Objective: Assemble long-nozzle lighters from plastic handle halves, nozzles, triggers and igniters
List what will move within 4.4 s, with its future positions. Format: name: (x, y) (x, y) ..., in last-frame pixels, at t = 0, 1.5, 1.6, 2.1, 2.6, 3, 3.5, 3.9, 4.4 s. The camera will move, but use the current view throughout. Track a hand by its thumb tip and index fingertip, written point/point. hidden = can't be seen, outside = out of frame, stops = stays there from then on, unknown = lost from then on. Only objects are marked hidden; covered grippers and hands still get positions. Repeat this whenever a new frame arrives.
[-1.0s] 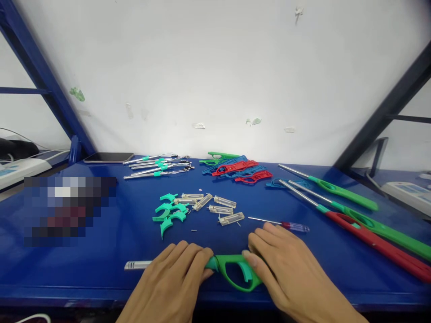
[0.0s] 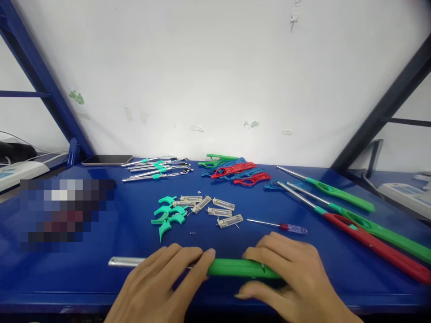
green long-nozzle lighter: (217, 267) (207, 260) (206, 259) (200, 265) stops
purple-handled screwdriver: (284, 226) (284, 226) (284, 226) (282, 226) (294, 222) (315, 221) (324, 240) (331, 255) (325, 258)
small screw: (193, 233) (193, 233) (193, 233) hidden hidden hidden (242, 228) (260, 243) hidden
right hand: (236, 288)/(247, 267) (247, 265)/(238, 253) (245, 268)/(235, 255) (268, 229)/(261, 223) (292, 224)/(291, 222) (310, 221)/(317, 229) (329, 229)/(311, 242) (344, 253)/(319, 255) (329, 261)/(303, 266)

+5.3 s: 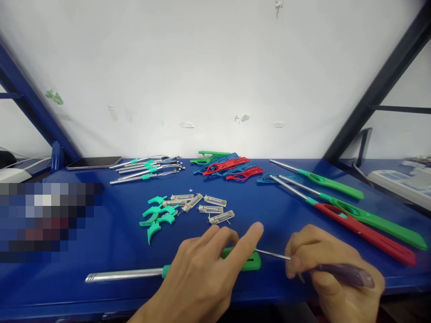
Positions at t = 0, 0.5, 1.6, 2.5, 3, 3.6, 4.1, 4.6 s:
purple-handled screwdriver: (313, 266) (321, 270) (318, 245) (302, 232) (303, 243) (307, 244) (306, 244) (305, 236)
left hand: (228, 250)/(258, 227) (236, 252)/(270, 236) (251, 249)/(282, 226) (258, 248)/(277, 229) (258, 257)/(280, 242) (255, 258)/(281, 245) (254, 260)/(278, 245) (253, 256)/(265, 241)
right hand: (314, 276)/(293, 272) (321, 282)/(295, 279) (301, 245)/(314, 240) (279, 234)/(290, 208) (281, 241)/(286, 214) (285, 240)/(288, 216) (280, 242)/(288, 214) (277, 238)/(287, 210)

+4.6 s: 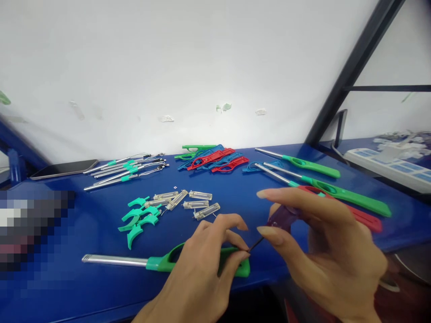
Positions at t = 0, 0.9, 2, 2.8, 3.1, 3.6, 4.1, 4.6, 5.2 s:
green long-nozzle lighter: (175, 260) (173, 262) (169, 262) (165, 264) (162, 265) stops
purple-handled screwdriver: (273, 226) (267, 227) (262, 225) (246, 224) (237, 220) (231, 226) (229, 226) (234, 225) (231, 222)
left hand: (237, 247)/(246, 232) (234, 249)/(240, 239) (233, 268)/(248, 241) (235, 257)/(242, 236) (231, 254)/(236, 228) (231, 254)/(235, 230) (231, 253)/(235, 231) stops
right hand: (253, 228)/(259, 199) (251, 221)/(250, 200) (250, 222)/(248, 199) (235, 217)/(225, 200) (227, 215)/(216, 197) (237, 216)/(232, 196) (231, 220)/(220, 205) (234, 218)/(230, 206) (231, 217)/(217, 200)

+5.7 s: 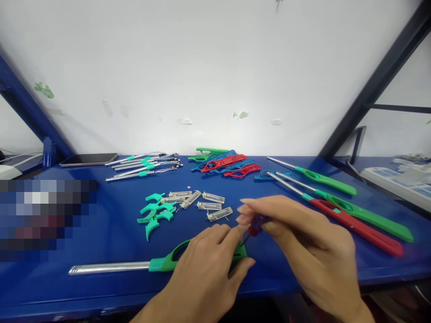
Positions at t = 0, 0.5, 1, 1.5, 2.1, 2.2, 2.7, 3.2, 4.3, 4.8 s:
purple-handled screwdriver: (253, 230) (251, 225) (255, 229) (255, 224) (254, 231) (255, 235) (254, 233) (273, 233) (267, 214) (267, 214)
left hand: (244, 258)/(248, 239) (243, 257)/(248, 237) (243, 259)/(250, 232) (245, 261)/(250, 232) (245, 260)/(251, 236) (245, 258)/(251, 235) (245, 256)/(250, 235) (243, 258)/(250, 227) unknown
right hand: (255, 220)/(244, 207) (254, 220)/(241, 203) (258, 221)/(248, 206) (259, 214)/(252, 201) (260, 224)/(262, 225) (258, 228)/(258, 226) (255, 229)/(253, 223) (274, 222)/(289, 224) unknown

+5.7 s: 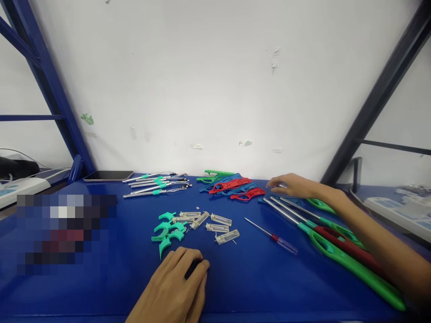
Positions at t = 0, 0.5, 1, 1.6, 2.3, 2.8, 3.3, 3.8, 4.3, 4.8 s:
blue plastic handle half: (242, 188) (241, 191) (244, 202) (224, 278) (225, 278) (225, 278) (223, 276) (222, 282) stops
metal nozzle with teal collar: (156, 192) (156, 192) (156, 192) (156, 192) (155, 194) (189, 226) (180, 274) (179, 283) (180, 287) (184, 286)
left hand: (193, 273)/(210, 270) (196, 274)/(211, 270) (196, 276)/(210, 275) (164, 241)/(173, 235) (161, 242)/(172, 230) (165, 263)/(177, 233) unknown
right hand: (269, 193)/(266, 188) (245, 196)/(241, 187) (263, 204)/(258, 210) (236, 295)/(232, 279) (158, 199)/(156, 190) (192, 226)/(196, 230) (211, 285)/(197, 251) (214, 278)/(204, 279) (214, 269)/(204, 273) (213, 272)/(203, 277)

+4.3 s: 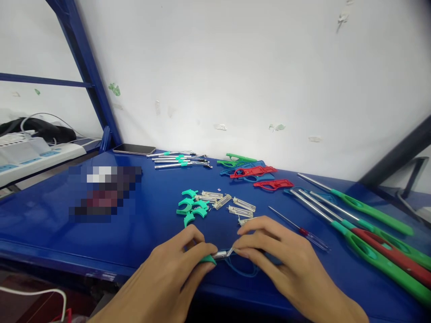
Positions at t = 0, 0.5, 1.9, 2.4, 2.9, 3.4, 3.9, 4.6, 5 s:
blue plastic handle half: (248, 263) (247, 262) (254, 266) (253, 267) (252, 265) (252, 266) (254, 266) (257, 267) (259, 267)
teal plastic trigger: (188, 219) (188, 219) (188, 219) (188, 219) (189, 218) (197, 218) (245, 259) (259, 260) (265, 263)
left hand: (205, 255)/(220, 257) (197, 256)/(214, 262) (205, 250)/(226, 258) (209, 246)/(224, 246) (189, 220)/(188, 215) (198, 223)/(202, 214) (226, 266)/(242, 254) (252, 263)/(254, 274) (254, 258)/(259, 274)
right hand: (243, 249)/(234, 251) (239, 251)/(228, 253) (264, 266)/(267, 270) (270, 270)/(266, 272) (271, 268)/(266, 271) (271, 267)/(264, 267) stops

